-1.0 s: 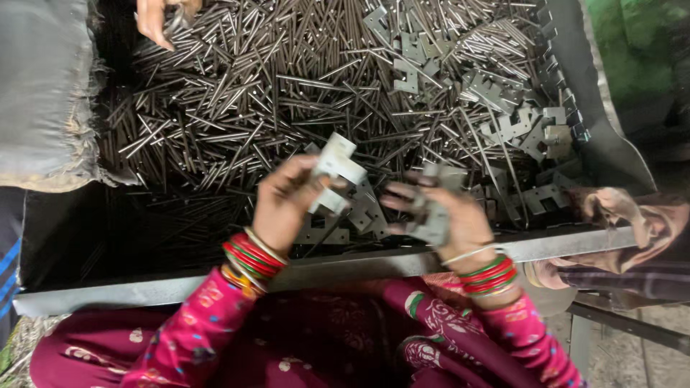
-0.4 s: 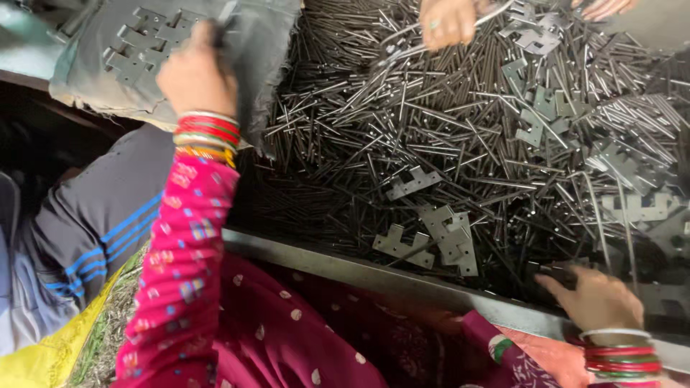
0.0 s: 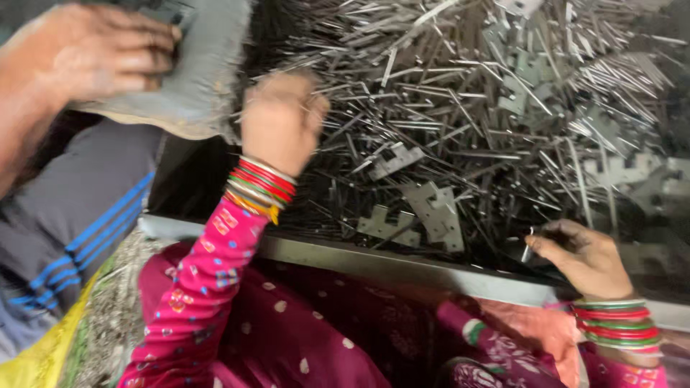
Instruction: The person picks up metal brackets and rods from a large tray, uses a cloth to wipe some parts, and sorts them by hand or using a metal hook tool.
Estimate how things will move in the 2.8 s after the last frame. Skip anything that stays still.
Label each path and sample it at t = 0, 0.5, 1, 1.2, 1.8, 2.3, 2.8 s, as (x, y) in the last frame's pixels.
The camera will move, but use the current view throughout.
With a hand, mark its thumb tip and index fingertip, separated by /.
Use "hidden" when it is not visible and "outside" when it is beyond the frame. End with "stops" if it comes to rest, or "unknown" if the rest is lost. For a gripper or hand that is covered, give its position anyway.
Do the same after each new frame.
notched metal hinge bracket: (426, 205) (443, 213) (414, 190) (417, 138) (384, 113) (133, 41) hidden
notched metal hinge bracket: (539, 242) (591, 235) (621, 241) (615, 260) (390, 111) (130, 44) hidden
notched metal hinge bracket: (388, 227) (388, 227) (388, 227) (388, 227) (388, 227) (388, 227) (416, 240)
left hand: (317, 112)/(310, 99) (445, 227)/(454, 215) (411, 144)/(430, 161) (418, 151)/(426, 134) (359, 142)/(367, 114) (128, 60)/(103, 31) (419, 232)/(419, 216)
right hand: (539, 247)/(547, 237) (556, 234)/(549, 234) (585, 238)/(586, 236) (626, 229)/(606, 223) (533, 244)/(535, 231) (540, 244)/(541, 232) (647, 231)/(641, 222)

